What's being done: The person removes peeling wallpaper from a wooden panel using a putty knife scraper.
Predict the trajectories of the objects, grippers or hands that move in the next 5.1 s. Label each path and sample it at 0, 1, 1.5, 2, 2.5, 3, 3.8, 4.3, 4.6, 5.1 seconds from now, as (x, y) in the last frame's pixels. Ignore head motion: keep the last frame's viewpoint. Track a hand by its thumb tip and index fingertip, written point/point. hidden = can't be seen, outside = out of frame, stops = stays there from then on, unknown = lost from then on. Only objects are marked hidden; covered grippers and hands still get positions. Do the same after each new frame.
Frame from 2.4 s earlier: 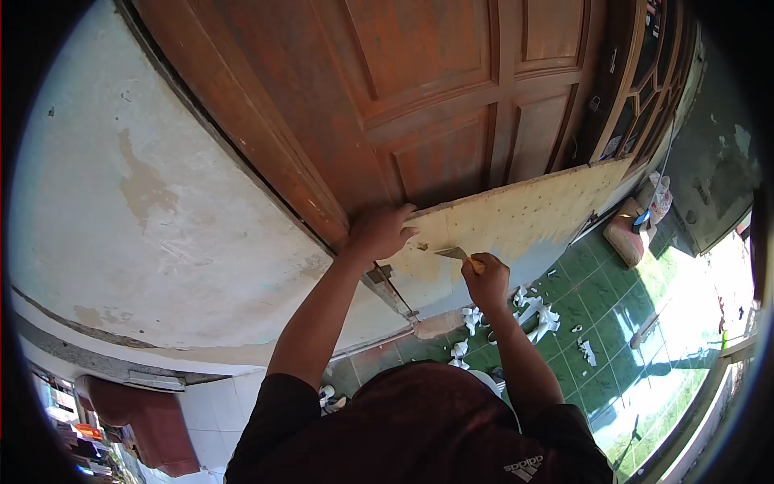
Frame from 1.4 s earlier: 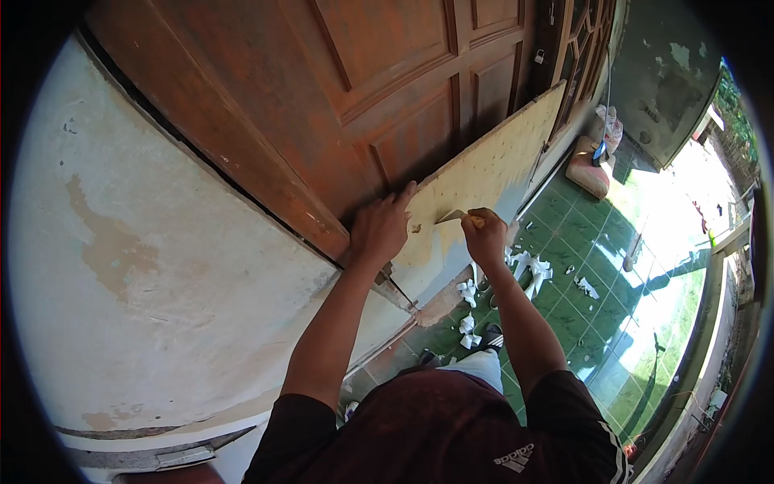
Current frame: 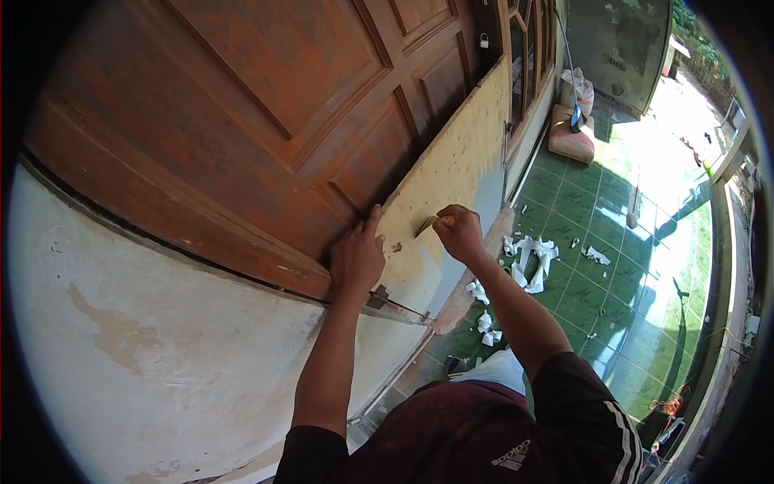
putty knife with yellow handle: (434, 221) (433, 234) (432, 232) (428, 242) (399, 271) (397, 268) (397, 267) (394, 261) (392, 266) (391, 279)
right hand: (438, 221)/(442, 216) (436, 233)/(440, 229) (437, 231)/(441, 228) (432, 242)/(436, 239) (402, 273)/(407, 269) (396, 269)/(402, 264) (395, 269)/(400, 265) (391, 263)/(398, 258) (390, 265)/(398, 264) (391, 279)/(399, 276)

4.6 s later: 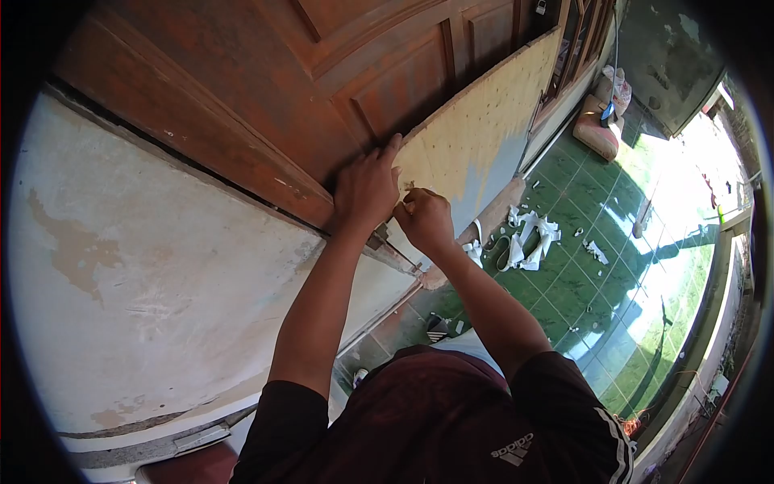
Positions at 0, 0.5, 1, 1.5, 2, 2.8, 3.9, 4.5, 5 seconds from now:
putty knife with yellow handle: (403, 204) (397, 220) (407, 212) (413, 213) (404, 226) (412, 214) (414, 215) stops
left hand: (398, 169)/(395, 136) (397, 173)/(394, 140) (396, 169)/(393, 136) (397, 172)/(393, 139) (397, 172)/(393, 140) (395, 167)/(391, 133) (358, 387)/(355, 385) (356, 371)/(350, 365) (357, 385)/(353, 382)
right hand: (401, 203)/(409, 204) (397, 219)/(406, 218) (407, 212)/(415, 211) (413, 211)/(420, 209) (405, 225)/(411, 224) (414, 218)/(419, 216) stops

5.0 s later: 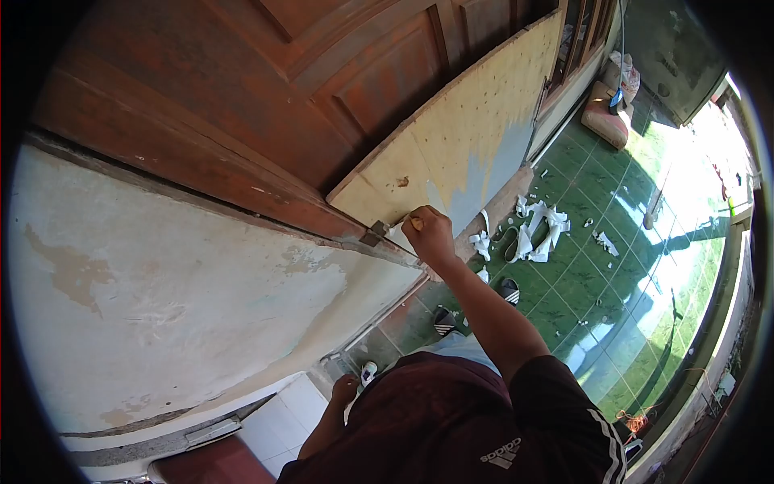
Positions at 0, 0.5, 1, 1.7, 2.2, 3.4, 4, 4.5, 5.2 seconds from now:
putty knife with yellow handle: (409, 218) (410, 222) (446, 152) (448, 121) (467, 142) stops
left hand: (360, 380)/(356, 377) (368, 324)/(366, 318) (396, 225)/(399, 227) (446, 258)/(447, 257) (408, 230)/(405, 229) (387, 231)/(388, 232) (386, 226)/(389, 227) (419, 233)/(419, 232) (396, 231)/(398, 230)
right hand: (409, 216)/(415, 214) (413, 224)/(418, 222) (446, 153)/(428, 125) (423, 133)/(416, 110) (422, 130)/(416, 107) stops

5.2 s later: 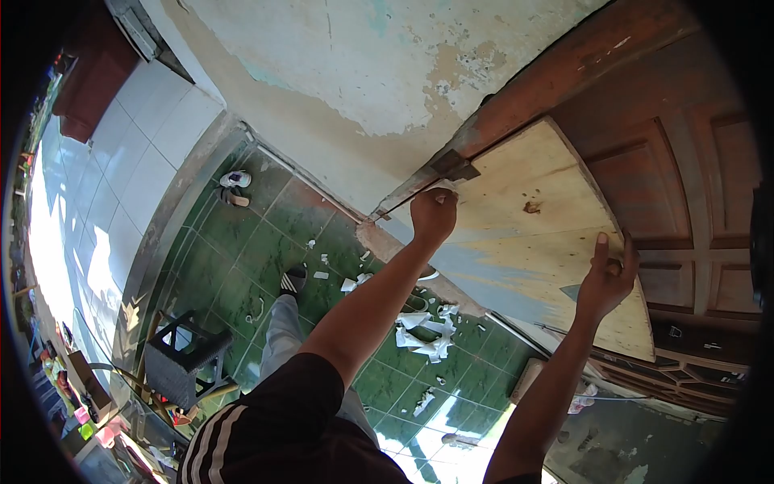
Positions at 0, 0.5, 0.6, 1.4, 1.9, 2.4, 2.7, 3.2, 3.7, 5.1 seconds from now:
putty knife with yellow handle: (583, 283) (583, 284) (584, 283) (581, 283) (540, 299) (556, 259) (541, 251) (562, 261) (550, 252) (597, 302)
left hand: (454, 196)/(452, 197) (429, 234)/(428, 243) (435, 232)/(433, 240) (433, 241)/(434, 248) (409, 273)/(436, 251) (583, 200)/(617, 192) (564, 192)/(582, 172) (561, 170)/(600, 169) (561, 179)/(595, 168) (508, 248)/(499, 238)
right hand: (605, 236)/(624, 229) (603, 236)/(622, 231) (603, 237)/(621, 232) (601, 242)/(630, 233) (543, 294)/(553, 283) (553, 281)/(564, 275) (536, 267)/(543, 263) (555, 278)/(563, 273) (547, 268)/(555, 269) (627, 276)/(633, 249)

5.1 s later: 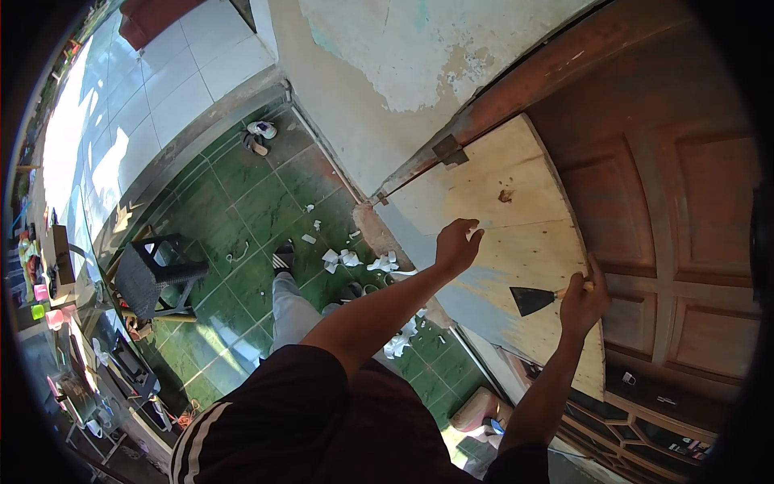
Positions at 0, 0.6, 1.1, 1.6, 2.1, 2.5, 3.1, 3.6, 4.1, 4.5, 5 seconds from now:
putty knife with yellow handle: (550, 295) (543, 290) (544, 287) (544, 286) (544, 285) (543, 284) (542, 282) (544, 280) (549, 279) (561, 280) (560, 280)
left hand: (479, 234)/(475, 224) (492, 224)/(487, 222) (490, 223)/(487, 224) (493, 222)/(488, 224) (486, 219)/(482, 219) (488, 220)/(484, 221) (487, 221)/(485, 222) stops
right hand: (583, 276)/(592, 254) (574, 267)/(587, 256) (574, 265)/(586, 255) (574, 263)/(588, 254) (574, 265)/(587, 255) (573, 263)/(587, 255) (572, 263)/(589, 254) (573, 261)/(589, 251) (569, 261)/(585, 252) (574, 262)/(591, 253) (576, 263)/(592, 252)

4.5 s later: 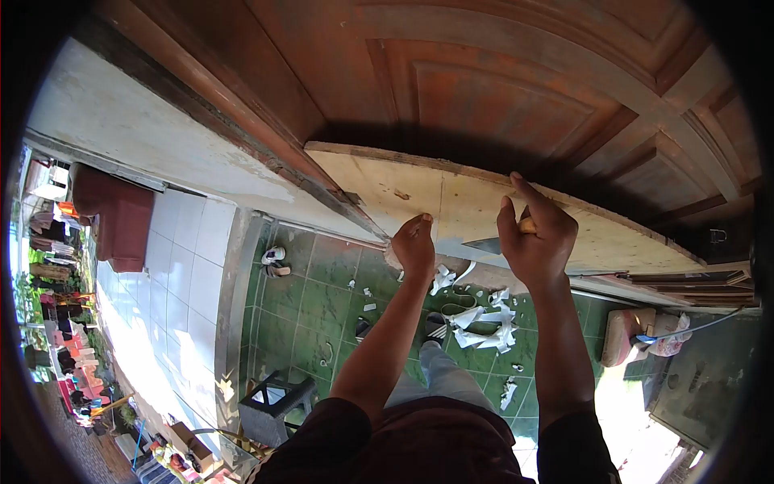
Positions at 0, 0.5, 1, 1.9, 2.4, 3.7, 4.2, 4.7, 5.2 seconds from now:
long white wallpaper strip: (429, 223) (432, 226) (432, 229) (430, 234) (428, 246) (429, 238) (422, 253) (419, 266) (416, 276)
left hand: (427, 216)/(426, 215) (428, 222)/(431, 221) (430, 218)/(433, 221) (422, 242)/(425, 242) (418, 271)/(420, 271) (433, 242)/(427, 254) (420, 272)/(418, 279) (413, 294)/(414, 301) (409, 313)/(410, 318)
right hand: (507, 203)/(514, 176) (511, 201)/(514, 175) (509, 198)/(516, 172) (509, 199)/(514, 175) (509, 199)/(514, 174) (499, 201)/(513, 176) (501, 187)/(516, 173) stops

